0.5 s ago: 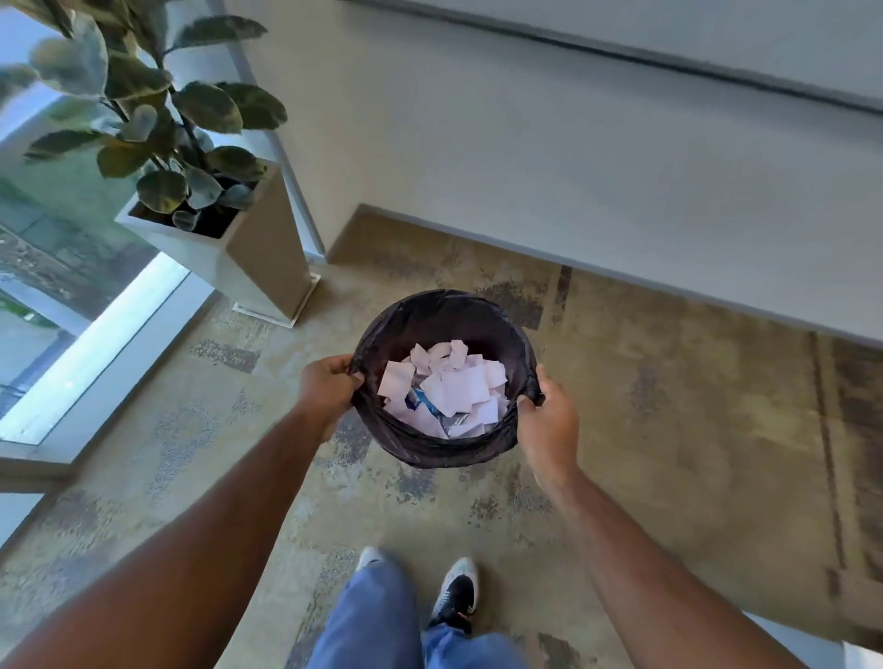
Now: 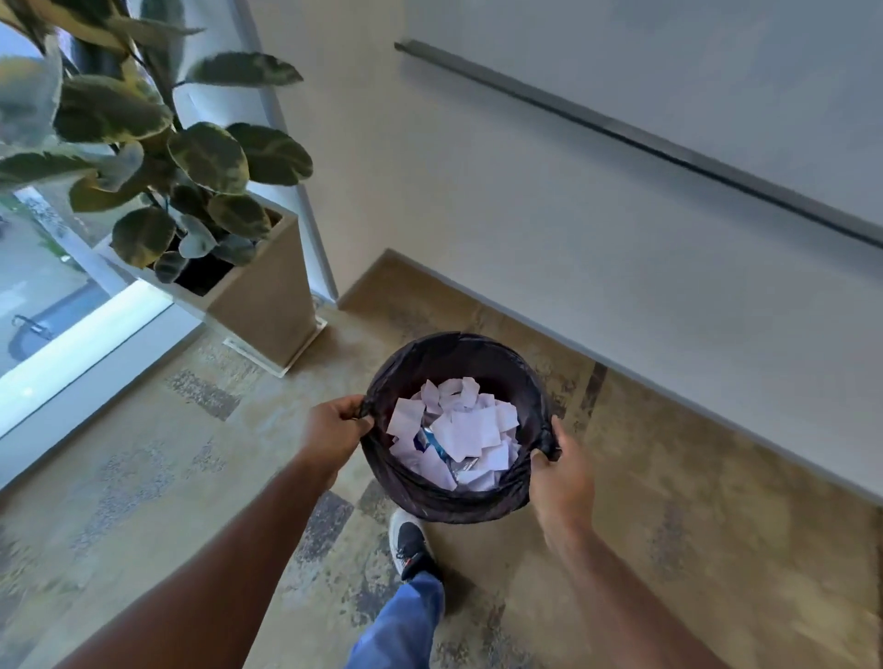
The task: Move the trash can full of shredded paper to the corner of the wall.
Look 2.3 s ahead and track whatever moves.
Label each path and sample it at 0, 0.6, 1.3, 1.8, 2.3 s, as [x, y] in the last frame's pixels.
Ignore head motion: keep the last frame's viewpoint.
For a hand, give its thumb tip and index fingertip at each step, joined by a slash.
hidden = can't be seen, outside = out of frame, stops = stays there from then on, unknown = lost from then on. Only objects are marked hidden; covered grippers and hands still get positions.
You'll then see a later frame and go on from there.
black-lined trash can with paper scraps: [457, 428] [432, 306] [406, 282] [410, 282] [414, 249]
left hand: [368, 426]/[380, 406] [377, 322]/[385, 297] [374, 305]/[375, 288] [374, 302]/[370, 292] [388, 250]/[381, 223]
right hand: [534, 450]/[551, 414] [480, 312]/[481, 290] [446, 289]/[441, 268] [445, 290]/[446, 269] [427, 231]/[430, 221]

